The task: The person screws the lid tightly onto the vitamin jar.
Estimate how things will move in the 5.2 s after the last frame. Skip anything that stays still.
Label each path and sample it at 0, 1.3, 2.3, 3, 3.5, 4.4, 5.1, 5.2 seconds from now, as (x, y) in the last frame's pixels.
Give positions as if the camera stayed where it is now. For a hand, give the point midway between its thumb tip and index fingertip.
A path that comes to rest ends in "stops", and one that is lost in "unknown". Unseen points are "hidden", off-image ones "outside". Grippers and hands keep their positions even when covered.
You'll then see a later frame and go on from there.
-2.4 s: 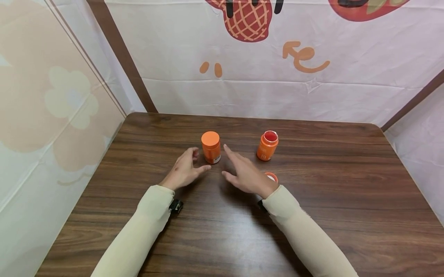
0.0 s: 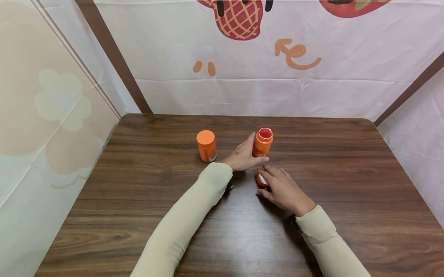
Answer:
orange vitamin jar: (262, 144) (262, 145) (257, 156) (248, 164) (244, 165) stops
orange jar lid: (262, 179) (260, 183) (263, 183) (265, 178) (264, 169) (258, 166) (252, 167) (252, 167)
left hand: (252, 144) (255, 140) (249, 154) (242, 164) (239, 166) stops
right hand: (249, 180) (250, 183) (253, 182) (253, 174) (255, 171) (249, 166) (244, 166) (244, 166)

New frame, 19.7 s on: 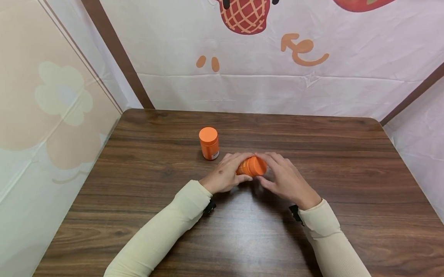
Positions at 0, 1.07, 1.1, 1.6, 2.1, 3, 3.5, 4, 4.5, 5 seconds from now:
orange vitamin jar: (243, 166) (244, 167) (244, 167) (244, 167) (245, 167) (246, 166) (247, 166) (247, 167) (255, 165) (267, 163)
orange jar lid: (257, 165) (257, 166) (257, 166) (258, 165) (258, 167) (257, 165) (258, 164) (256, 165) (260, 161) (271, 153)
left hand: (245, 167) (245, 167) (245, 167) (245, 167) (246, 167) (246, 166) (246, 166) (244, 167) (248, 164) (259, 157)
right hand: (248, 166) (248, 167) (247, 167) (247, 166) (248, 167) (248, 165) (248, 165) (247, 165) (254, 162) (265, 155)

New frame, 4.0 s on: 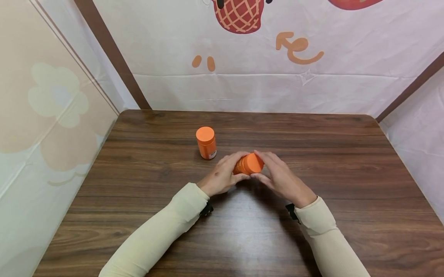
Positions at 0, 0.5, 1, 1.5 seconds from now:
orange vitamin jar: (243, 165) (252, 164) (264, 161) (273, 156)
orange jar lid: (253, 163) (257, 159) (267, 152) (276, 146)
left hand: (241, 166) (245, 163) (256, 155) (265, 149)
right hand: (244, 163) (250, 161) (262, 153) (271, 148)

